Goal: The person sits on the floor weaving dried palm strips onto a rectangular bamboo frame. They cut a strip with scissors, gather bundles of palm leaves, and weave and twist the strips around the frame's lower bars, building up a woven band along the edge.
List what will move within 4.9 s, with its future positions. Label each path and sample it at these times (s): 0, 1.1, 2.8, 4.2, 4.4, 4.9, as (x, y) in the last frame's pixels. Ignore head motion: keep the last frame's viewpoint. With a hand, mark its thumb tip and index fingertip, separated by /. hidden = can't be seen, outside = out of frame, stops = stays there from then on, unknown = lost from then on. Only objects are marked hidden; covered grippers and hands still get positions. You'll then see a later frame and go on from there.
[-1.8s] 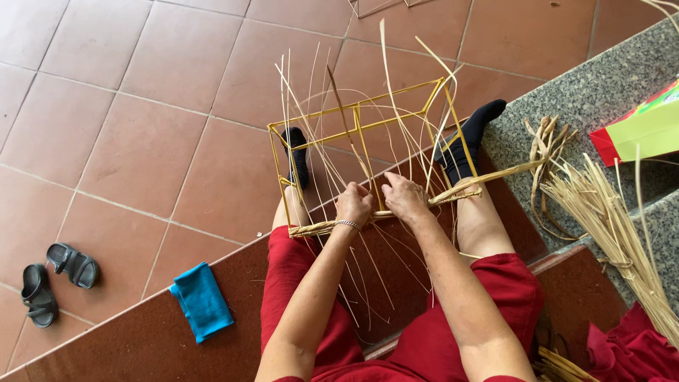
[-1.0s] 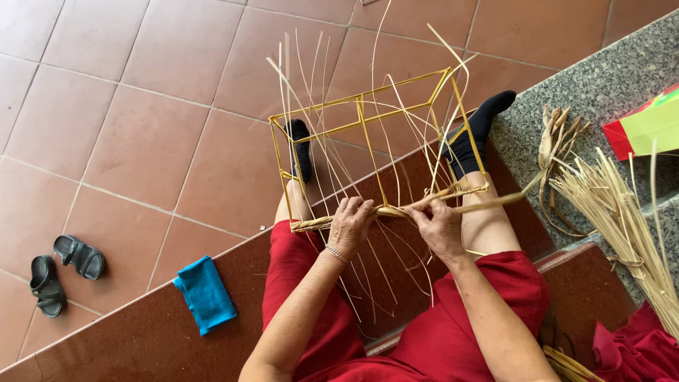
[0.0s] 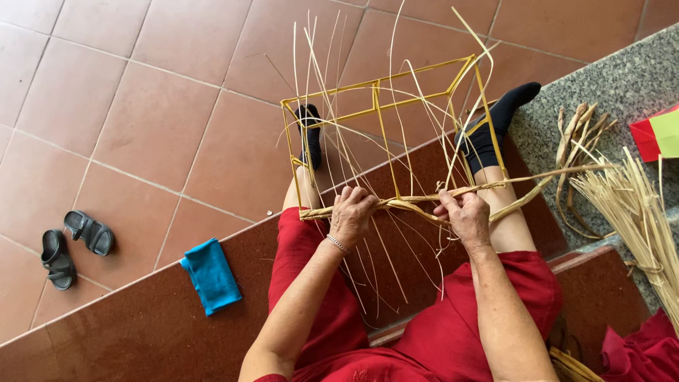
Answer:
long dried palm strip: hidden hidden (494, 219) (552, 220) (562, 214) (562, 214)
left hand: (376, 206)/(377, 200) (390, 205)/(397, 201) (368, 205)/(372, 198) (391, 211)/(398, 198) (389, 213)/(394, 202) (393, 196)/(397, 193)
right hand: (442, 192)/(441, 198) (566, 361)/(569, 353) (583, 261)/(617, 254) (416, 193)/(420, 193) (409, 196)/(414, 197) (418, 198)/(427, 196)

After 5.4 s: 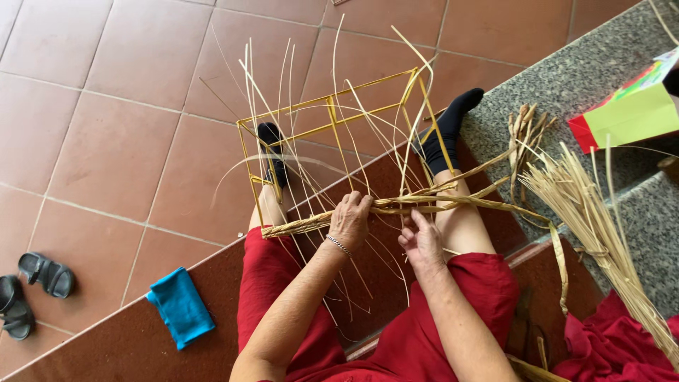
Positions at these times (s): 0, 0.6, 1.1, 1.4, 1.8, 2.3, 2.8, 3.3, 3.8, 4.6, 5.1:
long dried palm strip: (515, 209) (473, 206) (512, 209) (513, 207) (514, 209) (513, 209) (513, 209) (512, 210) (504, 208) (510, 210) (515, 213)
left hand: (364, 213)/(369, 204) (366, 202)/(366, 198) (364, 203)/(362, 192) (362, 194)/(358, 190) (351, 194)/(346, 185) (358, 191)/(350, 188) (371, 192)/(367, 191) (344, 173)/(352, 182) (366, 196)/(362, 191) (366, 197)/(363, 195) (370, 195)/(366, 189)
right hand: (415, 211)/(412, 212) (516, 220)/(555, 198) (385, 201)/(376, 200) (383, 197)/(377, 186) (374, 184)/(374, 182) (376, 200)/(362, 199) (384, 177)/(396, 171) (437, 171)/(441, 168) (575, 172)/(557, 172) (381, 201)/(394, 199) (449, 202)/(472, 202)

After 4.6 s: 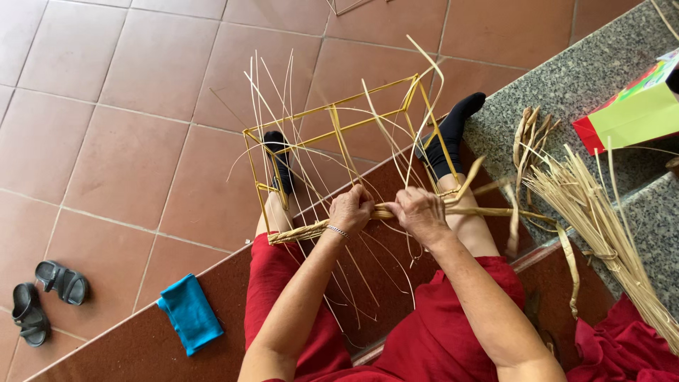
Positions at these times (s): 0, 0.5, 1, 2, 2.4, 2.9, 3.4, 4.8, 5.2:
long dried palm strip: (515, 213) (520, 216) (523, 215) (448, 129) (418, 118) (444, 134) (460, 154) (491, 200) (489, 195)
left hand: (371, 202)/(367, 201) (374, 201)/(370, 195) (380, 199)/(385, 194) (387, 201)/(388, 196) (383, 201)/(380, 198) (388, 203)/(386, 194) (388, 205)/(383, 198) (406, 190)/(397, 192) (394, 186)/(389, 191)
right hand: (385, 206)/(399, 204) (453, 206)/(476, 205) (427, 223)/(427, 212) (408, 182)/(413, 178) (391, 187)/(390, 180) (384, 202)/(372, 191) (398, 202)/(400, 193) (432, 214)/(441, 222) (443, 206)/(439, 205)

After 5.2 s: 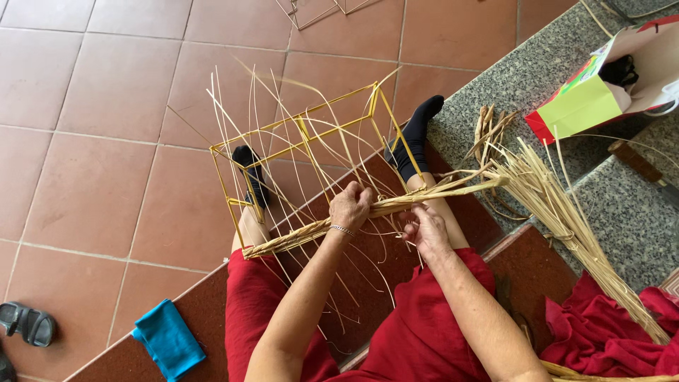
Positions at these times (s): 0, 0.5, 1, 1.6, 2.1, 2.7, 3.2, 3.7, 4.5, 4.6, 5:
long dried palm strip: (456, 191) (425, 180) (418, 162) (406, 160) (395, 167) (367, 103) (370, 109) (354, 122) (332, 145) (328, 147) (396, 144)
left hand: (366, 190)/(362, 195) (363, 186)/(360, 189) (366, 199)/(365, 188) (363, 199)/(361, 194) (377, 207)/(373, 202) (379, 202)/(374, 200) (372, 196)/(368, 195) (376, 207)/(372, 202) (371, 205)/(370, 202) (372, 203)/(368, 201) (371, 196)/(359, 180)
right hand: (415, 206)/(412, 204) (376, 213)/(377, 196) (377, 192)/(376, 176) (378, 180)/(384, 163) (366, 186)/(372, 151) (381, 167)/(389, 141) (429, 147)/(459, 126) (371, 173)/(381, 162) (379, 198)/(395, 188) (378, 198)/(392, 191) (404, 203)/(413, 202)

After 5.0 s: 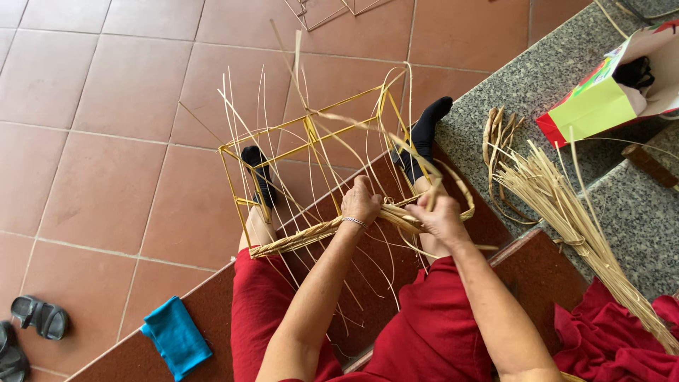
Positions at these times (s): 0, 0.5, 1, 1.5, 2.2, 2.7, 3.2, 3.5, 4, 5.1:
long dried palm strip: (403, 146) (465, 202) (425, 200) (432, 226) (433, 229) (464, 190) (424, 167) (437, 161) (325, 129) (389, 133)
left hand: (378, 198)/(365, 181) (281, 207)/(283, 201) (259, 251)/(253, 245) (245, 248)/(237, 239) (379, 205)/(372, 211) (379, 224)/(381, 203) (384, 213)/(384, 202) (385, 215)/(377, 198) (381, 207)/(381, 207) (384, 213)/(380, 207)
right hand: (410, 206)/(419, 204) (506, 186)/(487, 190) (443, 192)/(453, 185) (424, 223)/(426, 210) (411, 241)/(412, 224) (416, 198)/(409, 193) (398, 200)/(404, 196) (404, 190)/(410, 169) (387, 191)/(392, 190) (392, 207)/(402, 205)

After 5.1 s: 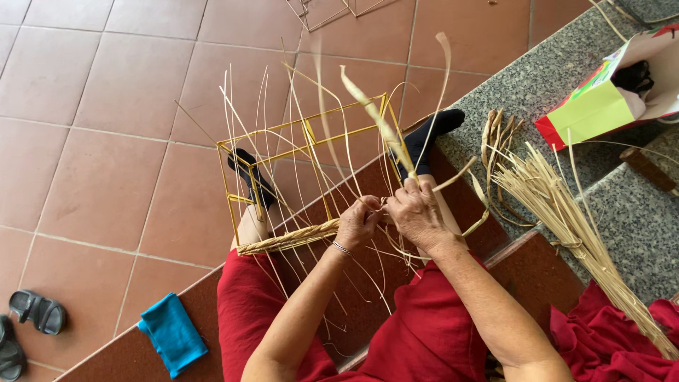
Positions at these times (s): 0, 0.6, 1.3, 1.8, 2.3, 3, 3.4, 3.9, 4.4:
long dried palm strip: (387, 133) (444, 163) (451, 200) (450, 197) (452, 191) (460, 176) (465, 165) (471, 208) (466, 205)
left hand: (382, 213)/(377, 207) (379, 205)/(375, 201) (385, 206)/(386, 204) (394, 211)/(391, 211) (379, 200)/(371, 193) (399, 206)/(393, 200) (395, 209)/(391, 206) (390, 206)/(386, 204) (381, 195)/(371, 176)
right hand: (390, 207)/(400, 205) (413, 218)/(428, 218) (429, 235)/(433, 227) (447, 189)/(448, 193) (393, 197)/(395, 182) (406, 196)/(410, 182) (401, 189)/(414, 185) (413, 203)/(421, 202) (426, 199)/(428, 207)

